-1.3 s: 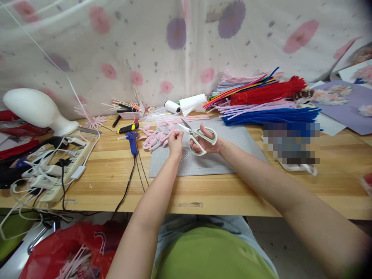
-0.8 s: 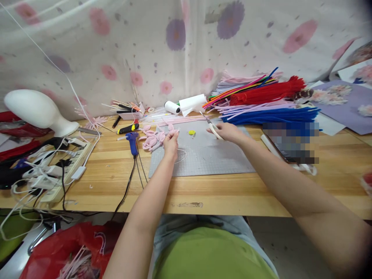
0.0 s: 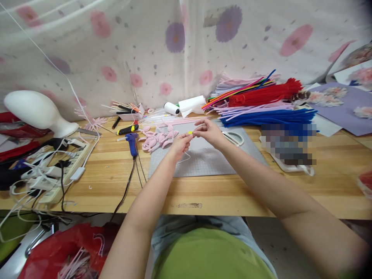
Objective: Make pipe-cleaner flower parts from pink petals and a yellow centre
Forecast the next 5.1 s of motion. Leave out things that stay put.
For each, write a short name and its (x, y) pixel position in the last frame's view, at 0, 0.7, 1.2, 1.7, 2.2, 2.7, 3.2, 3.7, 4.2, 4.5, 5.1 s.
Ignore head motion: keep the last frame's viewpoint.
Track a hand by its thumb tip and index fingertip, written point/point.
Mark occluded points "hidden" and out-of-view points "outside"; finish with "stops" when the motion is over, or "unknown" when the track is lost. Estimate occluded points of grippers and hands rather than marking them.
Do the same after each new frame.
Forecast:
bundle of white thread: (187, 147) (191, 133) (186, 136) (187, 132) (193, 140) (194, 141) (196, 138) (196, 142) (192, 133) (191, 130) (192, 136)
left hand: (195, 134)/(193, 138) (181, 134)/(181, 137) (184, 126)/(183, 128) (186, 126)/(189, 129) (198, 142)/(201, 140) (201, 148)/(202, 145) (202, 151)/(201, 145) (200, 151)/(196, 143) (194, 159)/(193, 146) (191, 130)/(193, 127) (190, 136)/(190, 138)
right hand: (192, 133)/(196, 126) (205, 129)/(212, 124) (196, 137)/(196, 133) (188, 128)/(191, 128) (191, 122)/(194, 123) (191, 122)/(194, 122) (195, 122)/(199, 123) (195, 123)/(197, 125) (190, 123)/(196, 125) (190, 123)/(194, 126) (201, 123)/(204, 126)

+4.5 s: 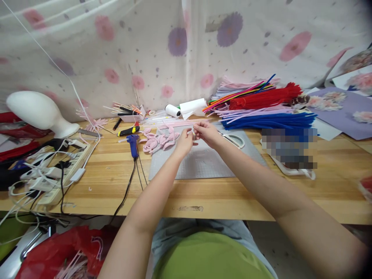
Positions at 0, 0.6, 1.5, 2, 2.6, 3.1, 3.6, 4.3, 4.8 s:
white-handled scissors: (230, 139) (230, 139) (207, 143) (201, 141) (200, 141) (199, 140) (219, 138) (226, 139) (226, 139)
bundle of white thread: (192, 132) (194, 138) (179, 137) (179, 136) (180, 135) (179, 135) (180, 141) (186, 144) (188, 145)
left hand: (192, 132)/(194, 129) (191, 138)/(192, 140) (178, 134)/(178, 136) unknown
right hand: (191, 125)/(196, 128) (202, 125)/(206, 128) (208, 132)/(200, 149) (205, 129)/(194, 148) (205, 129)/(194, 147) (201, 131)/(195, 146) (218, 141)/(226, 141) (187, 142)/(186, 141) (190, 143)/(193, 143)

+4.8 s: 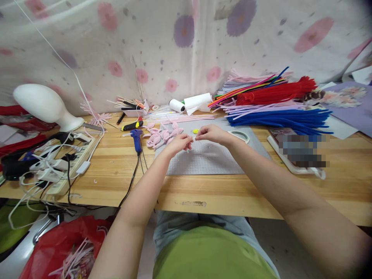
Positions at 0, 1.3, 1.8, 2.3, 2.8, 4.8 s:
left hand: (194, 138)/(193, 142) (196, 140)/(198, 142) (192, 135)/(194, 136) (189, 129)/(190, 129) (190, 127)/(192, 130) (187, 127)/(191, 128)
right hand: (194, 139)/(197, 139) (200, 139)/(201, 138) (200, 140)/(200, 139) (191, 139)/(194, 140) (199, 144)/(200, 144) (190, 133)/(193, 135)

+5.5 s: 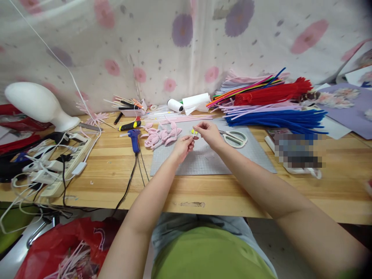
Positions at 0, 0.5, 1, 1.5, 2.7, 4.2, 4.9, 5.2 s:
white-handled scissors: (231, 137) (231, 137) (227, 135) (228, 136) (198, 138) (229, 134) stops
bundle of white thread: (193, 136) (194, 134) (189, 136) (182, 136) (180, 134) (194, 142) (195, 141) (196, 137)
left hand: (195, 136)/(198, 140) (200, 133)/(201, 137) (191, 138)/(191, 140) (184, 138)/(184, 140) (181, 134)/(182, 136) (198, 141)/(198, 144) (199, 144)/(198, 147) (196, 140)/(199, 147)
right hand: (193, 127)/(197, 129) (194, 127)/(199, 129) (223, 132)/(225, 129) (229, 140)/(234, 141) (195, 130)/(191, 146) (195, 139)/(195, 132) (192, 135)/(196, 131) (196, 129)/(200, 127)

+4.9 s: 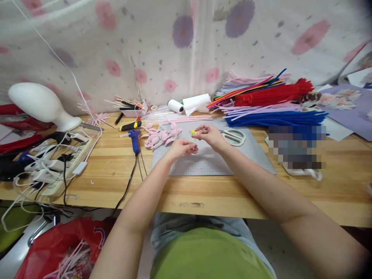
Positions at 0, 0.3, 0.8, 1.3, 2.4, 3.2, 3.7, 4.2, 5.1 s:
left hand: (199, 144)/(197, 148) (196, 141)/(199, 147) (195, 140)/(197, 140) (195, 138)/(197, 139) (195, 144)/(194, 146) (197, 141)/(198, 139) (194, 141)/(195, 143) (190, 142)/(191, 143) (191, 142)/(192, 144)
right hand: (192, 136)/(196, 132) (196, 130)/(199, 128) (196, 142)/(192, 145) (197, 148)/(193, 146) (194, 138)/(201, 136) (195, 137)/(202, 137) (194, 138)/(200, 137) (200, 136)/(204, 135) (193, 141)/(195, 136)

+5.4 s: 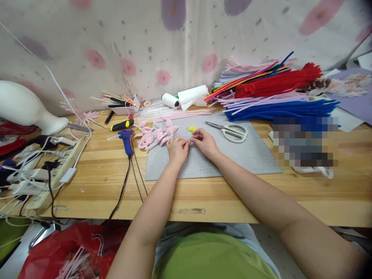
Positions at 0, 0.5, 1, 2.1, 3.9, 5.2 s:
left hand: (189, 142)/(190, 143) (186, 141)/(186, 142) (188, 143)/(188, 143) (190, 145)/(186, 136) (146, 117)/(148, 114) (152, 124)/(151, 124)
right hand: (190, 139)/(193, 135) (194, 136)/(195, 133) (191, 139)/(192, 135) (205, 130)/(205, 129) (204, 126)/(205, 133) (203, 128)/(205, 134)

